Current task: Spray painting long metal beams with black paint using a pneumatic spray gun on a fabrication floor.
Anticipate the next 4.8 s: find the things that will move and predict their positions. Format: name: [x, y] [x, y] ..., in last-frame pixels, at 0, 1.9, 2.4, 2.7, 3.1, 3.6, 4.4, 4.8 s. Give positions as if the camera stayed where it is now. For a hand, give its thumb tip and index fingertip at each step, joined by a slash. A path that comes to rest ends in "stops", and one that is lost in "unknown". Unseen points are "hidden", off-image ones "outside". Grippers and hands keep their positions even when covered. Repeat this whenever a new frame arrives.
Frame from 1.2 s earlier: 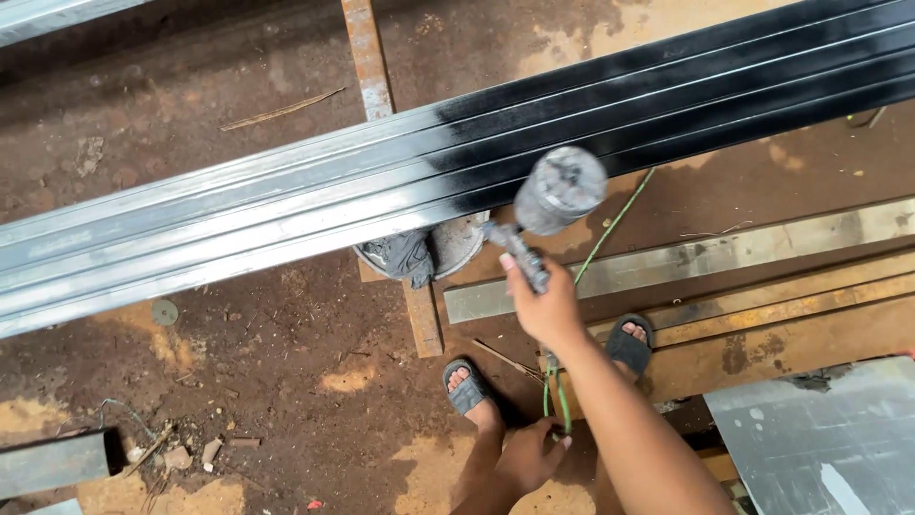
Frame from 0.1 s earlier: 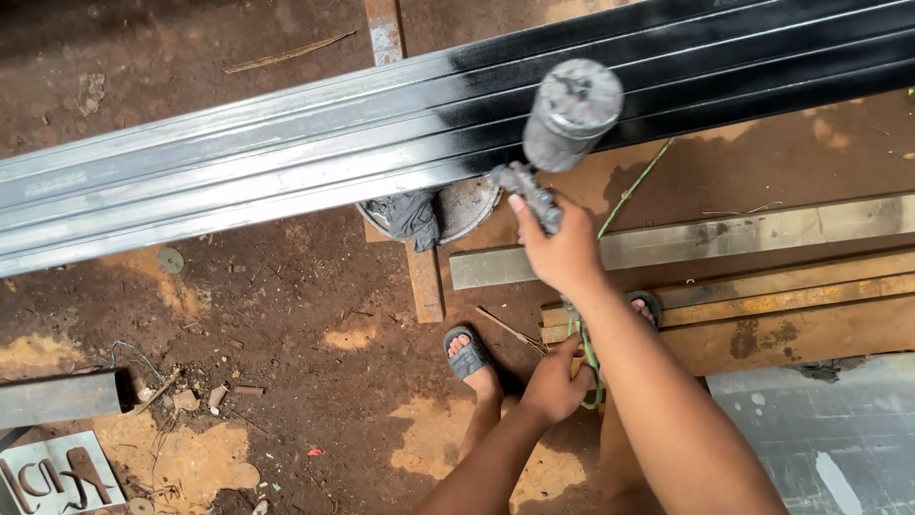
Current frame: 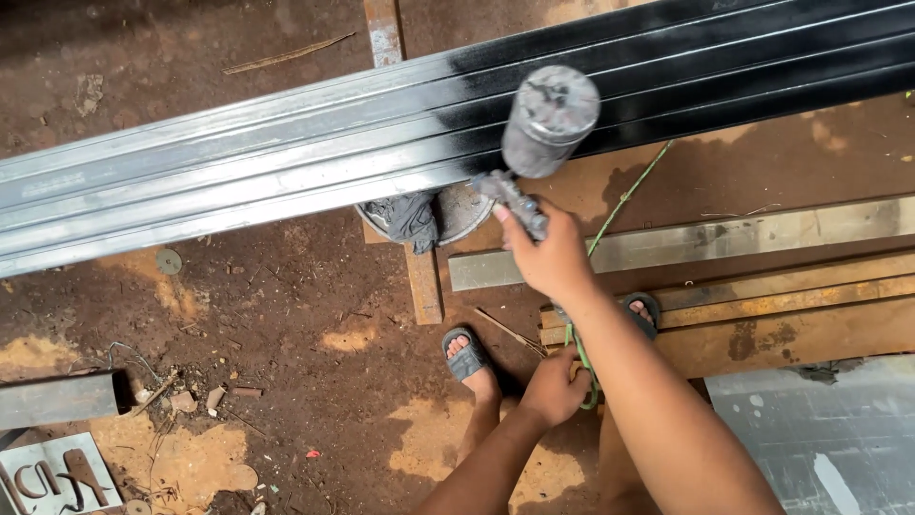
pneumatic spray gun with metal paint cup: [529, 160] [703, 101] [769, 85] [598, 99] [547, 115] [794, 57] [719, 46] [801, 33]
green air hose: [589, 375] [577, 361] [582, 358] [577, 362] [585, 350] [583, 353] [595, 348] [600, 342]
right hand: [503, 213]/[505, 223] [642, 142]/[641, 164] [699, 120]/[693, 140] [557, 150]/[558, 170] [514, 169]/[515, 176] [732, 94]/[720, 122] [680, 87]/[663, 108] [762, 55]/[752, 76]

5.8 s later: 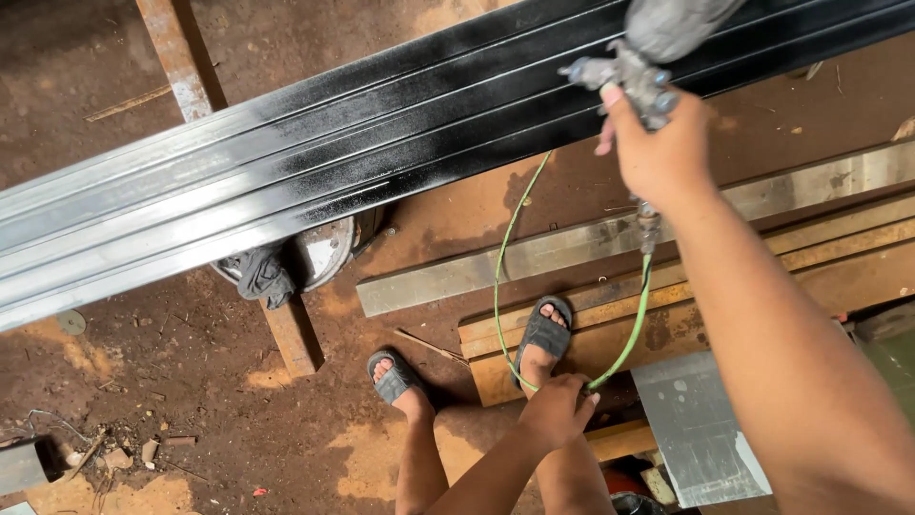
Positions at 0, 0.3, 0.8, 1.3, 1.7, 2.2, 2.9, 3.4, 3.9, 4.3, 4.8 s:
pneumatic spray gun with metal paint cup: [646, 63] [575, 89] [809, 54] [685, 95] [551, 162] [738, 142] [544, 230] [404, 271] [533, 241] [410, 260] [223, 314]
green air hose: [505, 352] [509, 347] [514, 344] [495, 362] [484, 381] [489, 375] [451, 407] [456, 422] [440, 411] [438, 417] [384, 442]
left hand: [597, 395]/[587, 381] [602, 398]/[590, 382] [611, 389]/[598, 376] [571, 412]/[561, 398] [533, 432]/[530, 420] [554, 429]/[551, 414] [488, 467]/[485, 449] [472, 483]/[485, 456] [498, 464]/[509, 443] [476, 467]/[480, 451] [391, 467]/[407, 461]
right hand: [612, 91]/[605, 133] [546, 126]/[544, 160] [769, 67]/[763, 80] [636, 139]/[628, 170] [516, 209]/[519, 235] [679, 168]/[678, 182] [500, 267]/[497, 289] [383, 322]/[380, 340] [490, 268]/[492, 276] [380, 303]/[388, 310] [204, 371]/[225, 364]

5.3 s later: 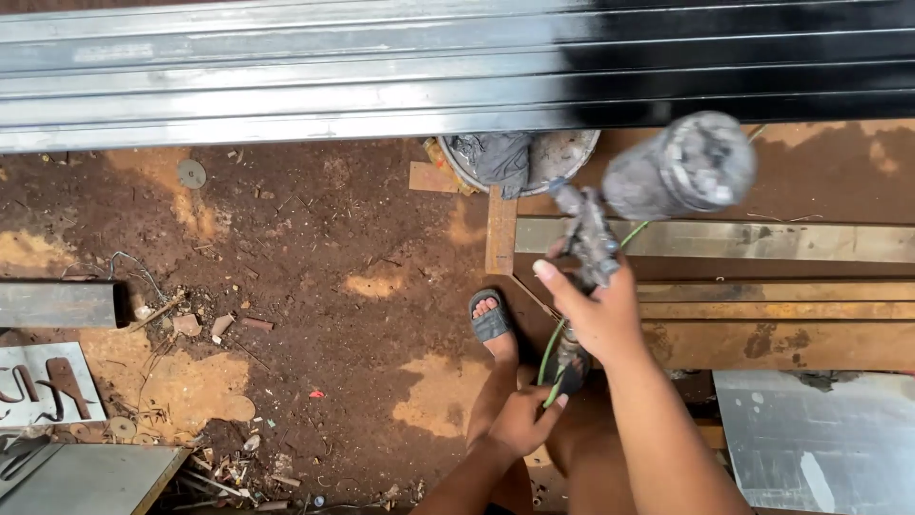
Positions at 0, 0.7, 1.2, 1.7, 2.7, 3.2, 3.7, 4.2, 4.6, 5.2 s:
pneumatic spray gun with metal paint cup: [635, 195] outside [731, 357] [634, 274] [657, 189] [577, 172] [455, 166] [532, 166] [662, 188] [533, 156]
green air hose: [545, 363] [510, 342] [414, 409] [391, 363] [423, 335] [414, 351] [403, 358] [409, 355] [422, 350] [420, 357]
left hand: [563, 397]/[553, 414] [500, 409]/[495, 404] [385, 482]/[372, 484] [399, 427]/[395, 427] [449, 408]/[442, 411] [438, 413]/[430, 411] [413, 412]/[411, 411] [425, 405]/[420, 403] [458, 402]/[451, 399] [446, 403]/[441, 401]
right hand: [542, 266]/[554, 256] [778, 313]/[793, 296] [606, 397]/[609, 353] [527, 301]/[529, 300] [589, 216]/[582, 232] [523, 208]/[520, 226] [413, 215]/[420, 221] [484, 205]/[484, 221] [603, 210]/[600, 222] [486, 194]/[489, 205]

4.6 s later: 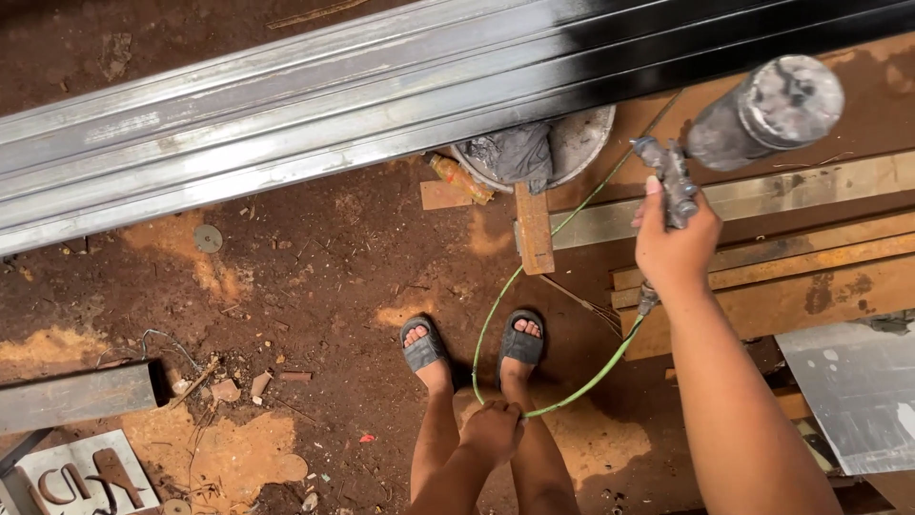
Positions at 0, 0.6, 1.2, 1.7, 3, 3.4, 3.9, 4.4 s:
pneumatic spray gun with metal paint cup: [712, 146] [568, 141] [467, 165] [654, 127] [480, 166] [644, 133] [670, 137] [474, 162]
green air hose: [475, 372] [475, 379] [470, 385] [474, 372] [462, 387] [473, 375] [476, 373] [474, 386]
left hand: [525, 419]/[516, 418] [512, 422]/[506, 422] [496, 427]/[492, 428] [519, 413]/[511, 413] [490, 425]/[484, 424] [515, 415]/[509, 412] [521, 415]/[514, 412] [499, 427]/[502, 426]
right hand: [651, 183]/[649, 196] [526, 191]/[530, 202] [438, 225]/[444, 238] [604, 171]/[602, 194] [449, 223]/[456, 240] [591, 181]/[591, 187] [612, 178]/[610, 192] [441, 221]/[447, 219]

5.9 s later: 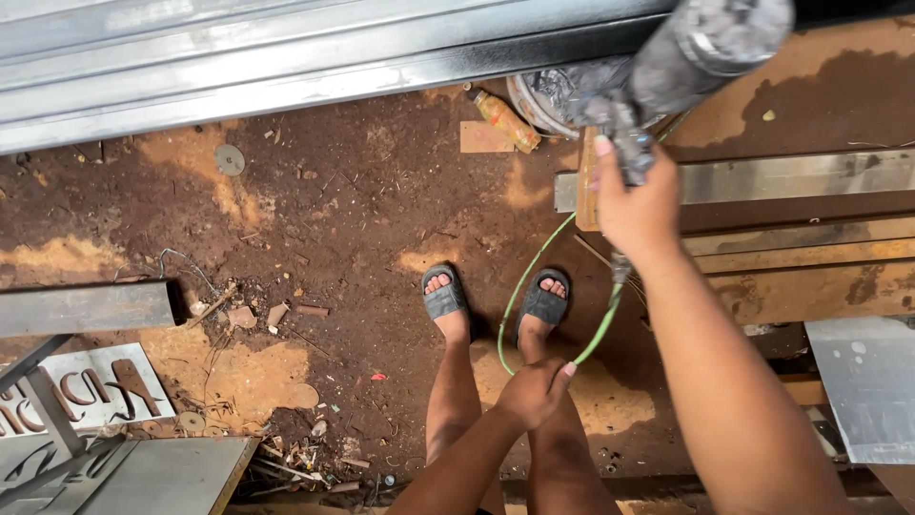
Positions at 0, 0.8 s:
pneumatic spray gun with metal paint cup: [655, 92] [694, 54]
right hand: [602, 144]/[599, 155] [631, 104]/[629, 115]

